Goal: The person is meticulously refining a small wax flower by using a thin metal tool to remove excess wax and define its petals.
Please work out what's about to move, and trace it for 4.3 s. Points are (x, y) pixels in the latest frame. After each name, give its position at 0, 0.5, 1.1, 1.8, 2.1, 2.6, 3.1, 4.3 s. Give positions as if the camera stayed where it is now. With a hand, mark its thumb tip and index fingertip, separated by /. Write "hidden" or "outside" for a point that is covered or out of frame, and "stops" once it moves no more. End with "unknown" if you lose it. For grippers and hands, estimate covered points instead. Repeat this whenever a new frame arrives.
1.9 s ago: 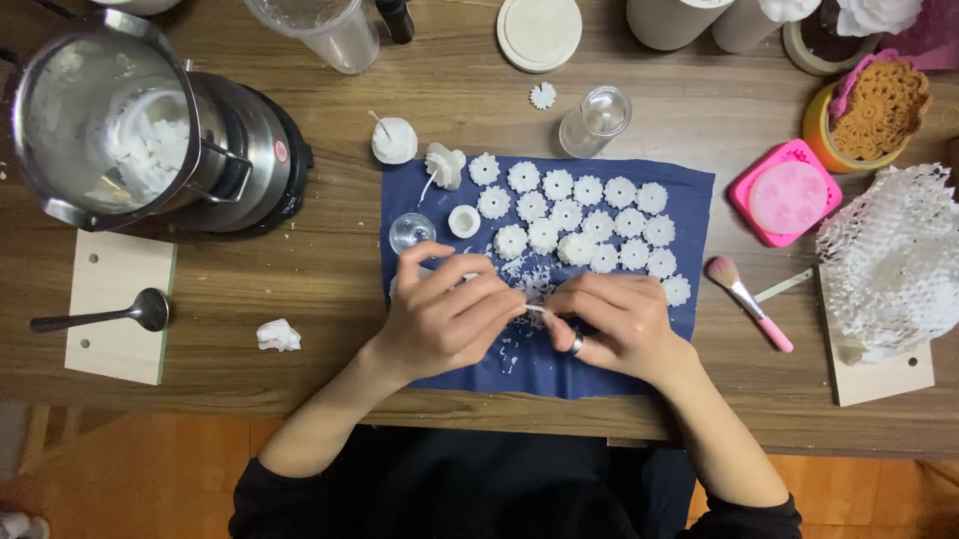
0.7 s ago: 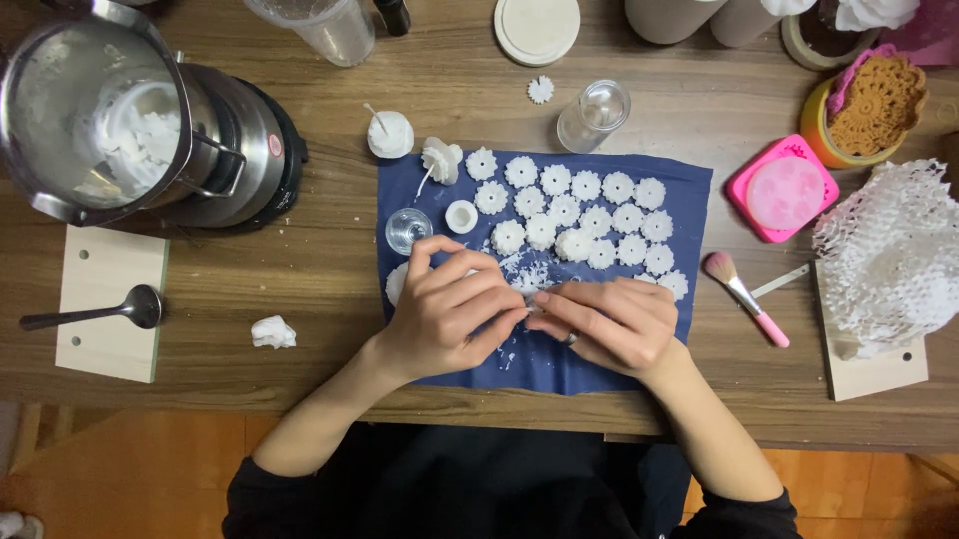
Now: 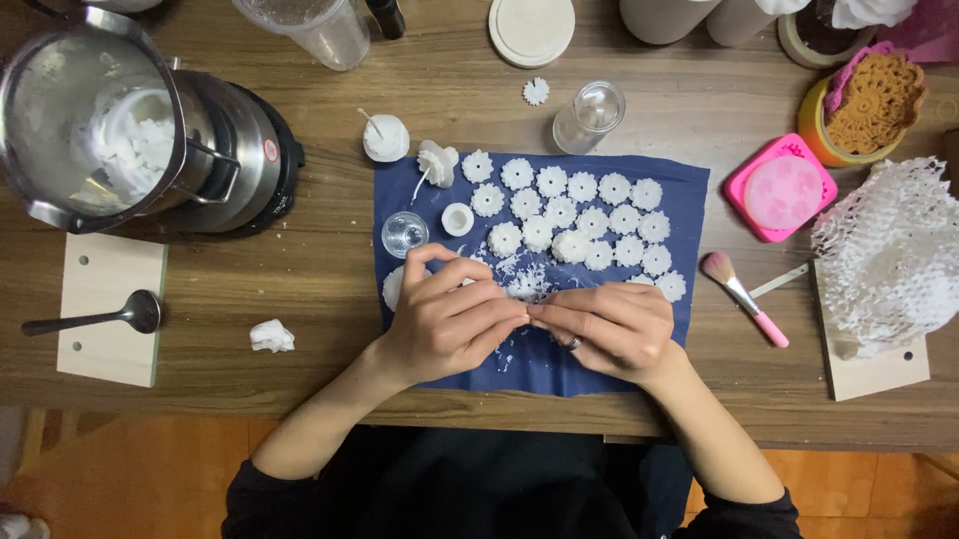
small white wax flower: (529, 316) (531, 316) (521, 300) (541, 308) (548, 301) (555, 298) (444, 266) hidden
left hand: (525, 310)/(525, 312) (524, 306)/(527, 313) (510, 294)/(515, 306) (536, 299)/(531, 310) (547, 294)/(524, 299) (557, 292)/(546, 293) (423, 244)/(424, 246) (446, 262)/(453, 265)
right hand: (554, 322)/(538, 314) (552, 318)/(539, 314) (529, 306)/(519, 302) (541, 304)/(543, 315) (573, 291)/(571, 299) (586, 314)/(597, 324) (533, 273)/(530, 277) (570, 317)/(577, 294)

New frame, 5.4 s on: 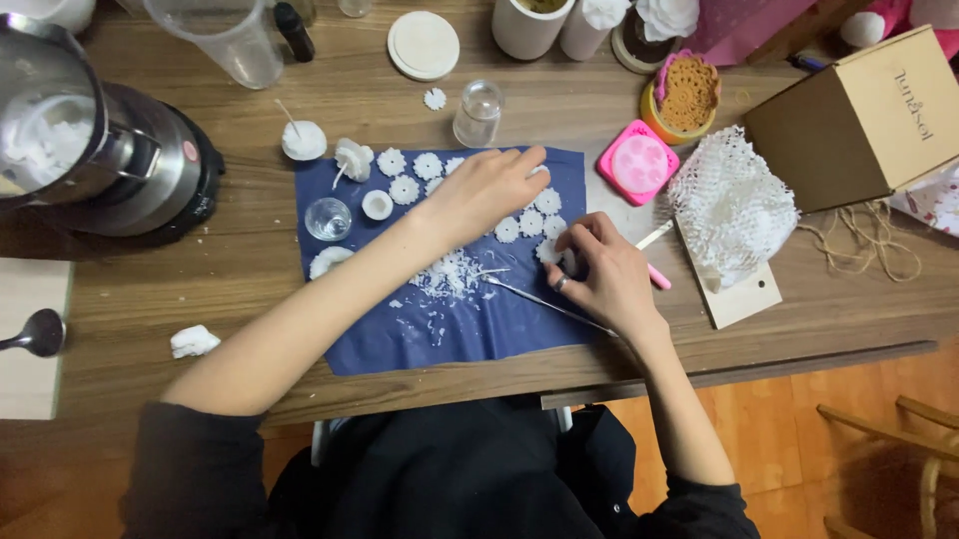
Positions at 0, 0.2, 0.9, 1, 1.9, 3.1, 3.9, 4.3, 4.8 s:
translucent white cup-shaped mold: (331, 265) (331, 265) (331, 265) (331, 265) (331, 265) (331, 265) (311, 272) (274, 239) (382, 149)
small white wax flower: (571, 262) (569, 269) (561, 291) stops
thick layered white wax flower: hidden hidden hidden hidden (477, 219) (478, 181) stops
left hand: (511, 177)/(529, 180) (509, 178)/(529, 184) (415, 234)/(438, 198) (414, 229)/(440, 195) (440, 206)/(470, 176) (357, 313)/(344, 237) (352, 313)/(341, 237) (252, 251)/(335, 203) (445, 203)/(436, 149)
right hand: (545, 272)/(561, 249) (538, 271)/(549, 236) (485, 236)/(464, 216) (486, 232)/(467, 215) (501, 234)/(482, 204) (439, 281)/(439, 274) (348, 305)/(339, 264) (332, 282)/(329, 195) (480, 188)/(482, 138)

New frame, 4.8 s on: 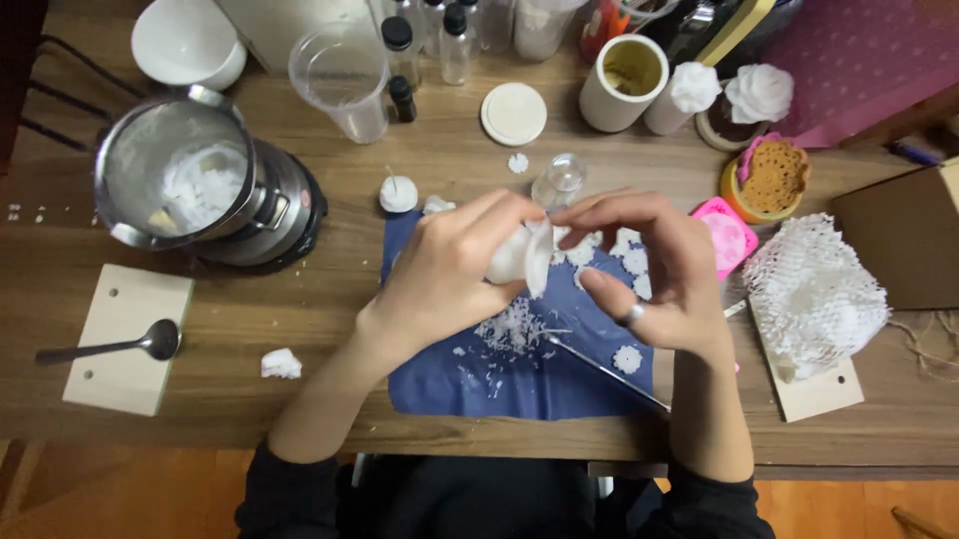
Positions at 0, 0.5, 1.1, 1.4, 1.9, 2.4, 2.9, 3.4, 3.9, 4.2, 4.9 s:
translucent white cup-shaped mold: (520, 256) (558, 231) (519, 252) (517, 263) (517, 246) (558, 236) (558, 213) (531, 231) (543, 245) (541, 248) (544, 224)
left hand: (536, 271)/(538, 225) (534, 299)/(580, 196) (546, 242)/(547, 244) (545, 232)/(557, 255) (532, 212)/(562, 205) (545, 249)/(523, 266) (559, 238)/(514, 233) (518, 193)/(498, 236) (538, 214)/(514, 248) (527, 210)/(503, 245) (549, 230)/(521, 247)
right hand: (580, 272)/(588, 226) (583, 251)/(598, 248) (549, 260)/(572, 280) (559, 279)/(547, 289) (566, 262)/(552, 270) (573, 260)/(572, 276) (573, 233)/(584, 267) (556, 233)/(556, 269) (564, 233)/(564, 263) (574, 221)/(574, 267) (565, 239)/(566, 246)

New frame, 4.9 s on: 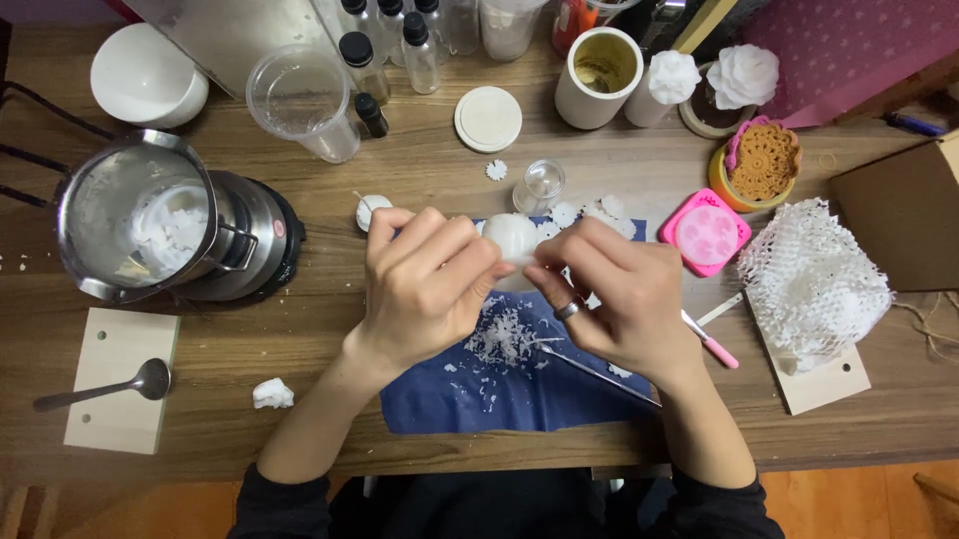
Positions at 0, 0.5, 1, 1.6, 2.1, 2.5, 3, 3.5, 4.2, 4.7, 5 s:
thin metal sculpting tool: (602, 379) (602, 379) (602, 379) (602, 379) (602, 379) (602, 379) (602, 379) (590, 351) (561, 359) (560, 329) (541, 311)
translucent white cup-shaped mold: (509, 249) (495, 243) (503, 290) (512, 293) (508, 312) (486, 296) (460, 282) (478, 313) (449, 327) (440, 311) (457, 325)
left hand: (514, 255)/(490, 272) (471, 229)/(460, 256) (503, 258)/(477, 287) (524, 279)/(495, 292) (533, 302)/(525, 277) (536, 289)/(514, 250) (519, 290)/(494, 282) (522, 307)/(504, 310) (514, 313)/(484, 317) (496, 297)/(479, 307) (518, 320)/(497, 317)
right hand: (534, 260)/(537, 267) (526, 275)/(536, 275) (528, 276)/(533, 305) (520, 281)/(541, 295) (540, 282)/(547, 304) (503, 293)/(534, 327) (595, 328)/(625, 370) (598, 362)/(601, 354) (537, 336)/(528, 333) (532, 296)/(537, 316) (544, 299)/(539, 324)

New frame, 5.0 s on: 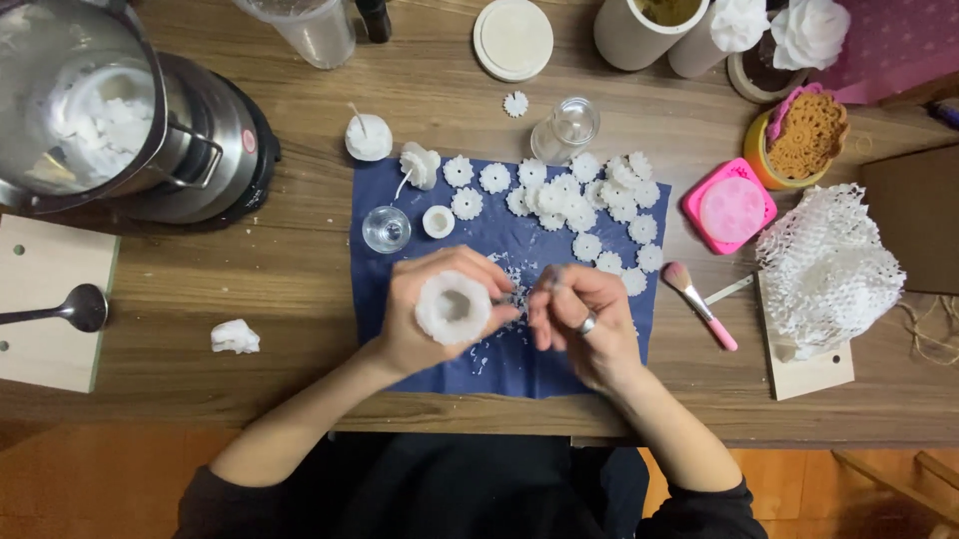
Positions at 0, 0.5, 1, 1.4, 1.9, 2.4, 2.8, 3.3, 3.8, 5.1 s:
thin metal sculpting tool: (545, 296) (548, 323) (493, 297) (478, 317) (487, 328) (478, 313) (483, 312) (453, 317) (451, 319) (432, 321)
translucent white cup-shaped mold: (453, 307) (486, 342) (431, 309) (430, 304) (435, 314) (421, 290) (433, 299) (405, 295) (414, 301) (385, 312)
left hand: (523, 308)/(500, 303) (538, 353)/(539, 324) (486, 323)/(499, 282) (484, 323)/(496, 306) (484, 341)/(496, 323) (470, 328)/(489, 305) (483, 327)/(500, 303) (453, 325)/(473, 307) (451, 327)/(468, 311) (439, 337)/(446, 318)
right hand: (552, 285)/(540, 310) (578, 279)/(554, 291) (517, 302)/(527, 309) (546, 307)/(558, 266) (547, 298)/(546, 312) (547, 292)/(552, 282) (550, 271)/(554, 272) (558, 253)/(541, 257) (534, 281)/(523, 294) (548, 291)/(527, 288)

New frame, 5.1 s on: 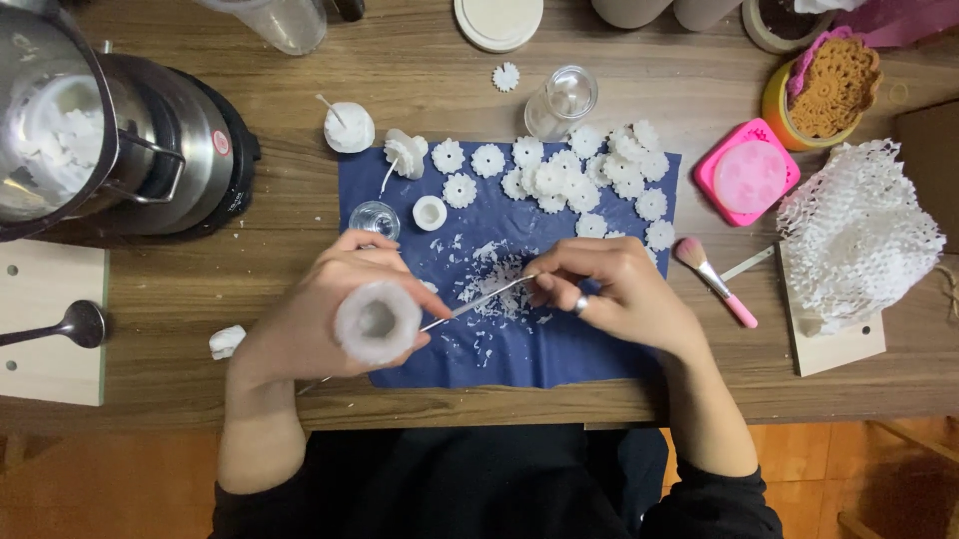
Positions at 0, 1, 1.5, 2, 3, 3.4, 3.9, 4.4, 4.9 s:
thin metal sculpting tool: (427, 326) (466, 311) (472, 315) (450, 285) (476, 295) (467, 296) (508, 307) (592, 257) (535, 316)
translucent white cup-shaped mold: (376, 322) (417, 321) (422, 321) (399, 309) (430, 308) (413, 304) (463, 325) (431, 273) (431, 291)
left hand: (434, 344)/(440, 325) (474, 331)/(464, 317) (482, 339)/(462, 328) (462, 288)/(441, 292) (491, 300)/(465, 302) (473, 296)/(461, 299) (490, 311)/(490, 313) (480, 298)/(467, 241) (483, 286)/(464, 280)
right hand: (547, 291)/(527, 284) (534, 278)/(539, 286) (569, 292)/(562, 296) (535, 309)/(548, 297) (545, 271)/(542, 273) (593, 260)/(602, 313) (497, 327)/(497, 293) (576, 267)/(587, 261) (512, 326)/(499, 313)

